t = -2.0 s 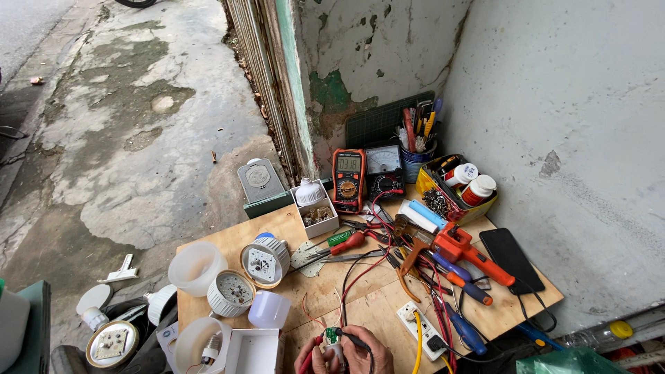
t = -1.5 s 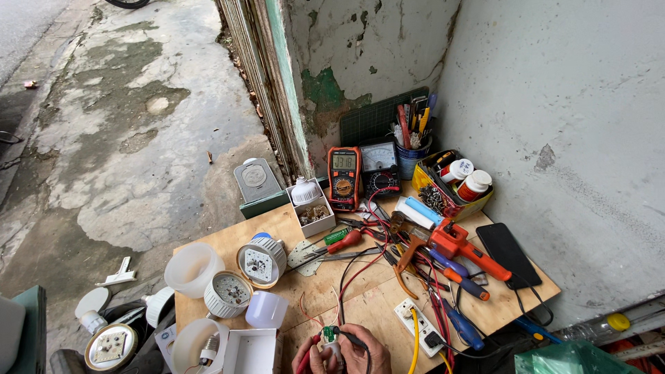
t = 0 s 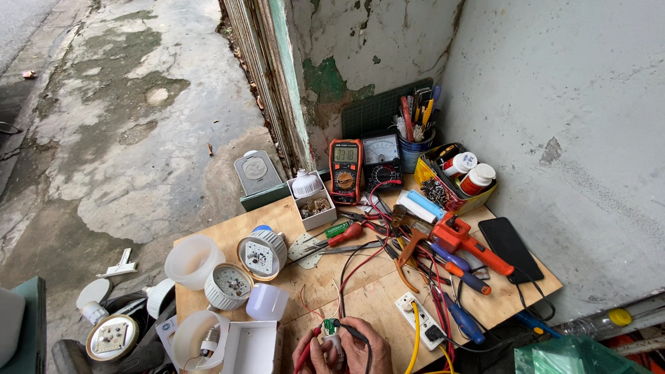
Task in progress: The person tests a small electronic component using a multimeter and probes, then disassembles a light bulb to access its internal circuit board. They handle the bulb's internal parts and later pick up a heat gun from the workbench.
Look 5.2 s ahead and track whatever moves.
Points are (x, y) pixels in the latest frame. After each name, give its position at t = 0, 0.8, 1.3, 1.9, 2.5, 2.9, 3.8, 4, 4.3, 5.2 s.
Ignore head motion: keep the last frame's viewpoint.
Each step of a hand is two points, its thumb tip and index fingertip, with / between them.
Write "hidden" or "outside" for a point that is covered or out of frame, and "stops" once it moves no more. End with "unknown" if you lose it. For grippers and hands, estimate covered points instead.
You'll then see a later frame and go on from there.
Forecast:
red multimeter probe: (306, 349) (306, 348) (306, 349) (307, 347) (309, 348) (309, 346) (375, 355) (388, 359) (371, 361) (316, 358)
black multimeter probe: (354, 332) (354, 332) (349, 338) (347, 334) (351, 335) (351, 334) (383, 370) outside (350, 371) outside
left hand: (312, 341)/(311, 334) (313, 341)/(312, 332) (310, 342)/(312, 334) (311, 340)/(314, 330) (314, 342)/(313, 332) (313, 341)/(313, 330) (385, 372)/(367, 331) outside/(379, 336) outside/(362, 351) outside/(310, 367)
right hand: (344, 332)/(340, 323) (344, 332)/(340, 324) (341, 335)/(337, 329) (344, 332)/(339, 325) (345, 331)/(342, 324) (344, 331)/(341, 323) (394, 365)/(373, 324) (408, 373)/(382, 324) outside/(362, 334) (424, 296)/(413, 301)

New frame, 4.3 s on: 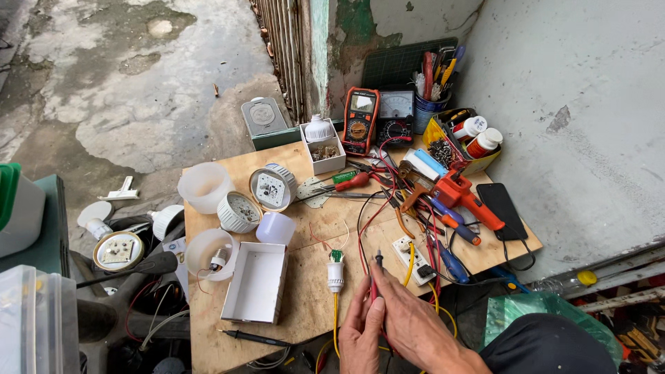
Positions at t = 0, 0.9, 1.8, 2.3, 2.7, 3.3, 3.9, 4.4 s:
red multimeter probe: (373, 289) (320, 285) (355, 285) (349, 295) (408, 237) (396, 242) stops
black multimeter probe: (379, 266) (320, 277) (363, 274) (351, 289) (367, 238) stops
green bulb circuit board with screw base: (337, 256) (337, 256) (337, 256) (337, 256) (337, 256) (321, 261) (314, 222) (328, 234)
white lamp socket with yellow cord: (336, 275) (336, 275) (336, 275) (336, 275) (336, 275) (325, 280) (321, 238) (329, 242)
white plug on yellow cord: (406, 245) (407, 245) (410, 247) hidden hidden hidden hidden (420, 249)
left hand: (382, 303)/(369, 277) (329, 308)/(317, 289) (359, 308)/(350, 287) (351, 313)/(343, 289) (388, 275)/(383, 262) (331, 282)/(326, 280) (335, 244)/(319, 239) (338, 245)/(333, 226)
right hand: (379, 304)/(371, 261) (425, 243)/(414, 247) (420, 253)/(409, 245) (422, 253)/(411, 252) (401, 237)/(402, 254) (383, 213)/(404, 237) (336, 261)/(323, 234) (339, 264)/(332, 236)

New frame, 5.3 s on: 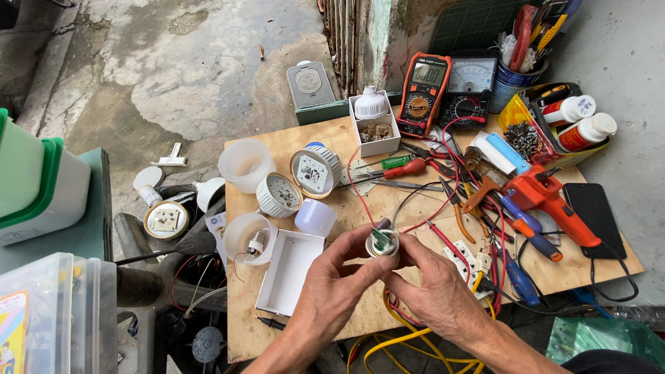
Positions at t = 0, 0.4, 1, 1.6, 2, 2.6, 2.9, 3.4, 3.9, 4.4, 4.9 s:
green bulb circuit board with screw base: (381, 238) (363, 223) (368, 226) (368, 224) (364, 225) (361, 242) (360, 240) (362, 240) (363, 240) (358, 239) (372, 245)
white lamp socket with yellow cord: (382, 249) (379, 248) (380, 249) (384, 249) (382, 251) (378, 270) (379, 267) (383, 263) (383, 263) (373, 264) (386, 268)
left hand: (389, 261)/(386, 227) (369, 247)/(373, 233) (378, 256)/(374, 230) (374, 245)/(368, 227) (371, 245)/(366, 224) (374, 257)/(364, 244) (374, 255)/(361, 253) (381, 250)/(355, 246) (382, 246)/(357, 255) (383, 247)/(357, 252) (378, 255)/(371, 222)
right hand: (385, 275)/(380, 236) (377, 272)/(372, 245) (379, 274)/(367, 262) (377, 275)/(385, 250) (378, 274)/(375, 248) (380, 289)/(362, 278) (380, 285)/(369, 277) (372, 288)/(380, 258) (367, 284)/(367, 255) (363, 279)/(370, 263) (391, 288)/(371, 271)

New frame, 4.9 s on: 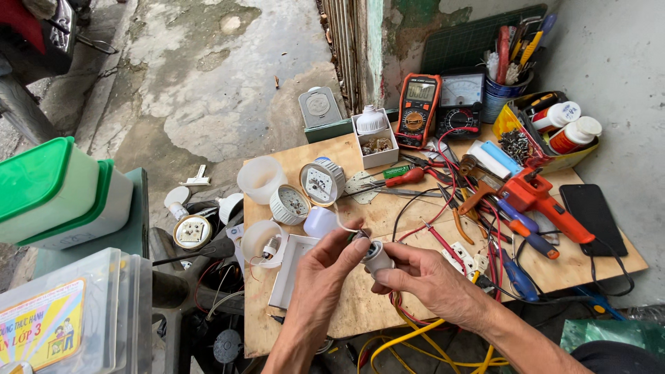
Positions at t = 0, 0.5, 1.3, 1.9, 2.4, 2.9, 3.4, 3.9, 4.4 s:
green bulb circuit board with screw base: (364, 239) (363, 236) (366, 242) (361, 248) (363, 246) (353, 256) (374, 237) (381, 227) (379, 238)
white lamp socket with yellow cord: (377, 260) (375, 258) (382, 263) (383, 267) (385, 264) (383, 241) (383, 234) (383, 226) (383, 226)
left hand: (364, 244)/(362, 219) (351, 256)/(334, 214) (363, 256)/(363, 258) (375, 256)/(357, 250) (375, 257)/(356, 232) (376, 256)/(350, 239) (389, 249)/(372, 224) (382, 247)/(388, 231) (389, 257)/(375, 237)
right hand: (380, 275)/(364, 263) (379, 274)/(365, 254) (384, 275)/(366, 271) (373, 286)/(370, 276) (372, 279)/(369, 268) (381, 262)/(385, 232) (390, 229)/(384, 219) (394, 224)/(388, 206) (393, 225)/(396, 194)

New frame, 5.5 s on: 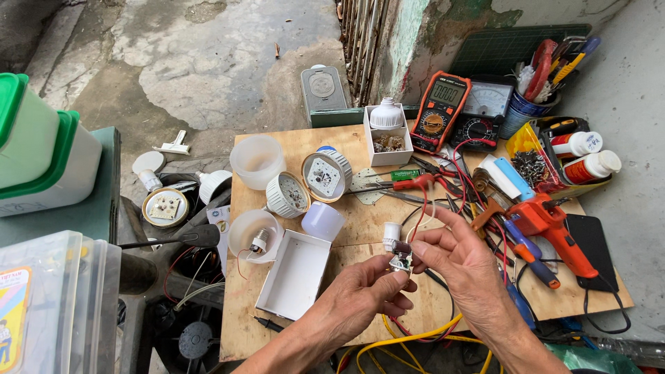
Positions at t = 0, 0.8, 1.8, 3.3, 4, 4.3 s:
green bulb circuit board with screw base: (402, 259) (392, 262) (262, 237) (260, 228) stops
empty white cardboard box: (294, 275) (294, 275) (294, 275) (369, 269) stops
left hand: (405, 274)/(419, 269) (408, 276)/(391, 269) (246, 261)/(246, 241) (267, 312)/(279, 299) outside outside
right hand: (418, 247)/(423, 208) (397, 259)/(392, 228) (251, 228)/(245, 192) (386, 284)/(377, 263) (417, 276)/(403, 245) (405, 273)/(391, 246)

